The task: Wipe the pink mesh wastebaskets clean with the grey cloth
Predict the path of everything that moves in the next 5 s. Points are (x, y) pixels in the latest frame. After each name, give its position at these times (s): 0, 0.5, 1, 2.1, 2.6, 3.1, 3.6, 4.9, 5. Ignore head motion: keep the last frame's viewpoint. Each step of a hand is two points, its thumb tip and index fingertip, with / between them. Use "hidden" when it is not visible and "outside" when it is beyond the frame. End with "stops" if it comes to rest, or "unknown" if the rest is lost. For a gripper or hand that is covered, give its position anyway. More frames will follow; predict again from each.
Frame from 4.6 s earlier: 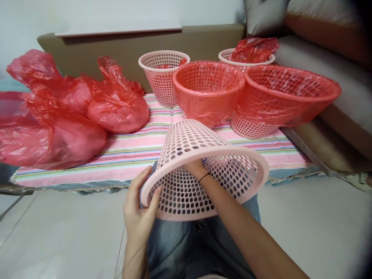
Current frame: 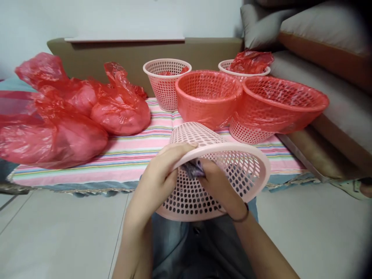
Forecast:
pink mesh wastebasket: (208, 169) (205, 165) (201, 167) (212, 165) (209, 170) (212, 172) (209, 165) (211, 172) (211, 172)
grey cloth with purple trim: (193, 168) (192, 158) hidden (201, 214) (210, 176) (205, 194) (199, 212) (202, 166) (203, 169)
left hand: (171, 166)/(197, 147) (172, 159)/(191, 140) (170, 180)/(162, 159) (169, 177)/(166, 164) (170, 182)/(172, 164) (172, 181)/(175, 163) (173, 179)/(174, 161) (177, 182)/(178, 164) (178, 182)/(179, 165)
right hand: (198, 173)/(186, 163) (183, 161)/(178, 153) unknown

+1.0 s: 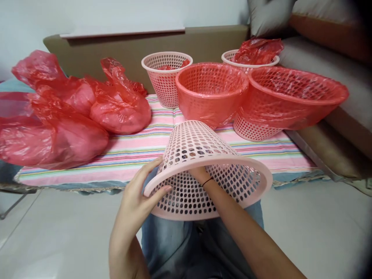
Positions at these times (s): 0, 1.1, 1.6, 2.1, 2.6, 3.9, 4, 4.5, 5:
pink mesh wastebasket: (203, 169) (215, 167) (213, 174) (215, 176) (213, 169) (215, 177) stops
grey cloth with purple trim: hidden (204, 216) (213, 178) (208, 196) (202, 214) (205, 165) (205, 168) (216, 211) (226, 243)
left hand: (171, 184)/(162, 161) (169, 180)/(167, 167) (171, 186)/(172, 168) (173, 185)/(176, 166) (173, 183)/(174, 165) (178, 187)/(179, 169) (179, 187)/(180, 169) (176, 185)/(177, 168) (177, 181)/(179, 164)

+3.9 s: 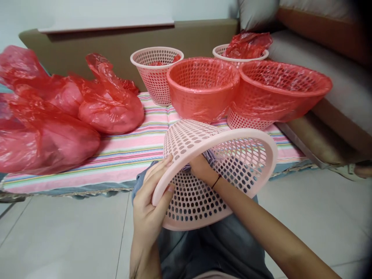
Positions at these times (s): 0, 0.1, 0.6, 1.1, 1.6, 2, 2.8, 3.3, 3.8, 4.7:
pink mesh wastebasket: (209, 170) (209, 170) (208, 169) (209, 168) (217, 169) (218, 168) (217, 161) (214, 168) (211, 168) (212, 159)
grey cloth with purple trim: (201, 161) (201, 164) (213, 205) (223, 234) (201, 147) (202, 150) (201, 151) (190, 155) (192, 157) (217, 240)
left hand: (173, 183)/(173, 165) (174, 183)/(174, 165) (171, 182)/(171, 164) (172, 177)/(173, 160) (181, 161)/(186, 144) (188, 162)/(190, 141) (184, 192)/(168, 182) (166, 179)/(162, 159) (168, 193)/(158, 182) (168, 177)/(159, 169)
right hand: (189, 163)/(181, 158) (191, 167)/(183, 163) (215, 223)/(192, 204) (232, 264)/(197, 240) (193, 153)/(184, 149) (194, 156)/(190, 156) (196, 157)/(191, 154) (187, 162)/(181, 152) (188, 161)/(179, 154) (228, 274)/(195, 243)

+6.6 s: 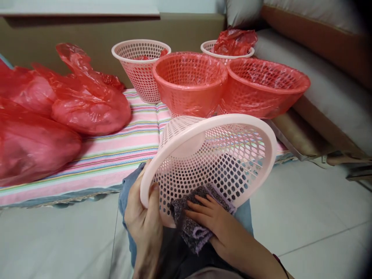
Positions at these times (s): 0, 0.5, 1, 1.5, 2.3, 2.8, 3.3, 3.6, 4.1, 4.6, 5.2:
pink mesh wastebasket: (205, 164) (191, 162) (179, 165) (178, 160) (179, 160) (185, 161) (183, 160) (184, 160) (186, 157) stops
grey cloth with purple trim: (199, 215) (194, 233) (207, 188) (194, 183) (170, 187) (184, 144) (173, 150) (173, 150) (172, 148) (175, 158) (189, 198)
left hand: (155, 182)/(147, 172) (141, 178)/(136, 169) (144, 173)/(145, 153) (158, 169)/(162, 149) (147, 193)/(135, 184) (147, 188)/(138, 176) (146, 182)/(137, 171) (149, 190)/(139, 180) (150, 188)/(139, 181) (150, 188)/(136, 183) (147, 192)/(136, 187)
right hand: (211, 235)/(180, 212) (201, 258)/(174, 231) (223, 199)/(193, 177) (193, 194)/(178, 185) (184, 193)/(165, 181) (167, 147)/(159, 139) (170, 155)/(161, 150) (171, 156)/(162, 150) (169, 154)/(162, 147) (174, 164)/(164, 157) (190, 212)/(172, 194)

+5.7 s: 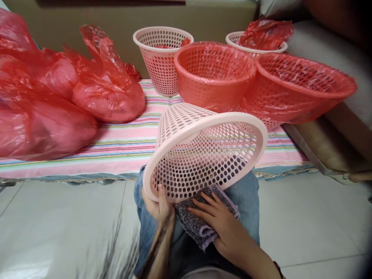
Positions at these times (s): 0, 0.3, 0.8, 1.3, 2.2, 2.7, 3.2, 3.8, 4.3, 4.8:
pink mesh wastebasket: (201, 151) (202, 153) (201, 153) (201, 155) (208, 157) (211, 164) (209, 167) (218, 153) (215, 160) (214, 160)
grey cloth with purple trim: (205, 215) (203, 163) (194, 139) (198, 146) (231, 209) (209, 227) (187, 155) (197, 144) (192, 149) (197, 167)
left hand: (159, 183)/(147, 175) (160, 183)/(152, 175) (160, 182)/(152, 174) (159, 182)/(150, 175) (162, 180)/(149, 169) (164, 174)/(171, 153) (163, 175)/(171, 154) (182, 183)/(160, 165) (167, 183)/(160, 174) (167, 183)/(159, 174)
right hand: (215, 233)/(186, 209) (207, 173)/(187, 154) (189, 139)/(183, 137) (194, 152)/(189, 151) (236, 225)/(207, 209) (224, 249)/(188, 230) (189, 147)/(179, 142) (195, 147)/(188, 144) (186, 154)/(179, 148) (199, 176)/(183, 166)

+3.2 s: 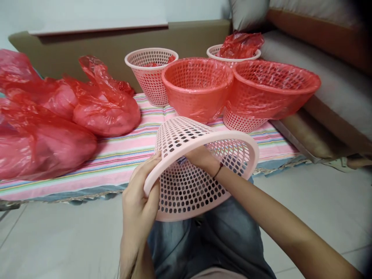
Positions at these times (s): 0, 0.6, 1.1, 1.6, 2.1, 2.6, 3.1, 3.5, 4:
pink mesh wastebasket: (196, 167) (208, 154) (205, 161) (204, 161) (204, 161) (204, 162) (196, 160) (191, 159) (197, 160)
grey cloth with purple trim: (183, 160) (193, 148) (188, 154) (193, 170) (213, 221) (200, 171) (170, 151) (174, 168) (198, 225)
left hand: (157, 178)/(161, 158) (177, 185)/(157, 170) (164, 186)/(156, 178) (164, 186)/(155, 179) (162, 187)/(155, 181) (164, 186)/(154, 177) (159, 187)/(147, 177) (158, 185)/(141, 177) (160, 186)/(148, 180)
right hand: (183, 151)/(174, 149) (191, 152)/(184, 149) (182, 159)/(176, 154) (195, 178)/(180, 170) (224, 244)/(191, 218) (213, 178)/(193, 157) (172, 154)/(165, 153) (180, 173)/(170, 172) (210, 241)/(175, 226)

